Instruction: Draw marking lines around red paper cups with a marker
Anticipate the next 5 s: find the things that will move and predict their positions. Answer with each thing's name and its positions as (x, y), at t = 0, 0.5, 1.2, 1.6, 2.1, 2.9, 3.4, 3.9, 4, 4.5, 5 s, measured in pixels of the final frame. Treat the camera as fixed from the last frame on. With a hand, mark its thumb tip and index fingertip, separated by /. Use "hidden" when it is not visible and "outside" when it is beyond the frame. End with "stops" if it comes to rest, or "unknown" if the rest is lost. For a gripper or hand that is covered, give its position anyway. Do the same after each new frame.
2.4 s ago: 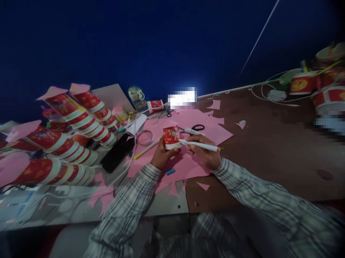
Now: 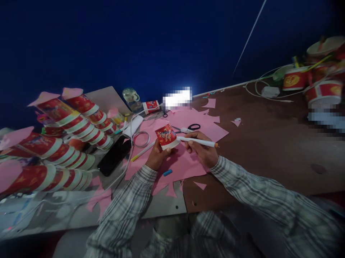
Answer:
white marker with orange end: (198, 141) (199, 139) (199, 140) (199, 139) (199, 138) (200, 138) (200, 137) (205, 137) (199, 139) (194, 145) (191, 150)
right hand: (188, 140)/(185, 139) (190, 138)/(188, 137) (190, 139)/(187, 137) (190, 139)/(187, 137) (190, 139)/(186, 136) (191, 137)/(188, 134) (191, 137)/(188, 135) (194, 133)/(190, 128) (190, 136)/(187, 129) (184, 144)/(183, 132) (182, 149)/(178, 137)

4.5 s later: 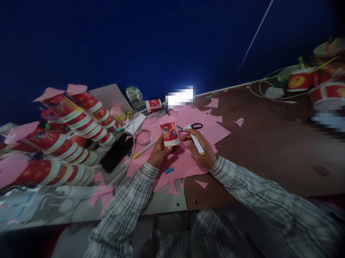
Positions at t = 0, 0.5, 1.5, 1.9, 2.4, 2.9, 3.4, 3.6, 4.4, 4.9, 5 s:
red paper cup with pink paper top: (170, 133) (167, 135) (156, 129) (155, 130) (158, 129) (162, 133) (164, 133) (165, 132) (169, 134) stops
white marker with orange end: (197, 143) (193, 148) (175, 178) (175, 174) (186, 146) (186, 146) (185, 145) (185, 145) (201, 138) (198, 139) (198, 139)
small blue marker cap: (169, 171) (169, 171) hidden hidden (181, 146) stops
left hand: (173, 147)/(171, 134) (174, 146)/(171, 137) (160, 138)/(159, 134) (159, 138)/(158, 135) (161, 139)/(162, 135) (164, 143)/(167, 137) (165, 144)/(167, 138) (165, 144)/(167, 137) (169, 144)/(171, 138) (170, 144)/(172, 140) (170, 144)/(172, 140)
right hand: (186, 142)/(185, 131) (184, 148)/(181, 135) (169, 178)/(162, 176) (170, 173)/(164, 171) (184, 149)/(175, 141) (186, 151)/(176, 140) (186, 151)/(176, 140) (185, 149)/(176, 139) (188, 140)/(188, 141) (185, 141)/(185, 143) (185, 142)/(185, 143)

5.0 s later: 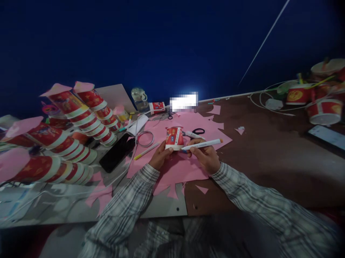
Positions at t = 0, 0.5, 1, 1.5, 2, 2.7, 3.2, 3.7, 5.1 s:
left hand: (174, 147)/(175, 143) (173, 147)/(175, 142) (173, 147)/(175, 144) (173, 147)/(175, 144) (170, 144)/(173, 136) (169, 143)/(172, 140) (168, 143)/(171, 140) (171, 146)/(173, 139) (169, 144)/(174, 138)

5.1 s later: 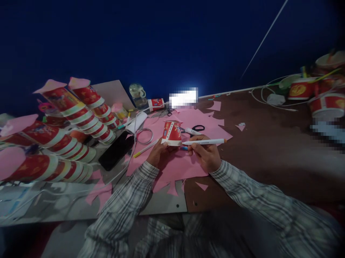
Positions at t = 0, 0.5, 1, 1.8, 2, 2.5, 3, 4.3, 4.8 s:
left hand: (168, 142)/(173, 136) (168, 142)/(173, 135) (169, 142)/(174, 137) (173, 145)/(175, 140) (174, 146)/(175, 140) (175, 146)/(176, 140) (176, 145)/(176, 139) (174, 146)/(176, 140) (173, 145)/(174, 139)

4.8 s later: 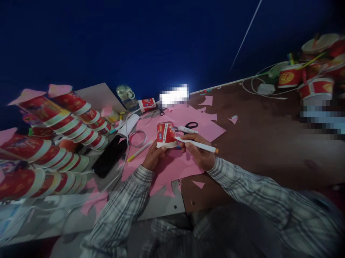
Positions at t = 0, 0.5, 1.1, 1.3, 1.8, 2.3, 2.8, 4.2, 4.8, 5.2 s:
right hand: (186, 143)/(181, 140) (188, 142)/(183, 138) (186, 141)/(181, 138) (187, 138)/(184, 135) (185, 142)/(181, 137) (186, 144)/(181, 137) (185, 146)/(179, 141) (187, 142)/(184, 135) (185, 146)/(181, 137) (185, 150)/(179, 140)

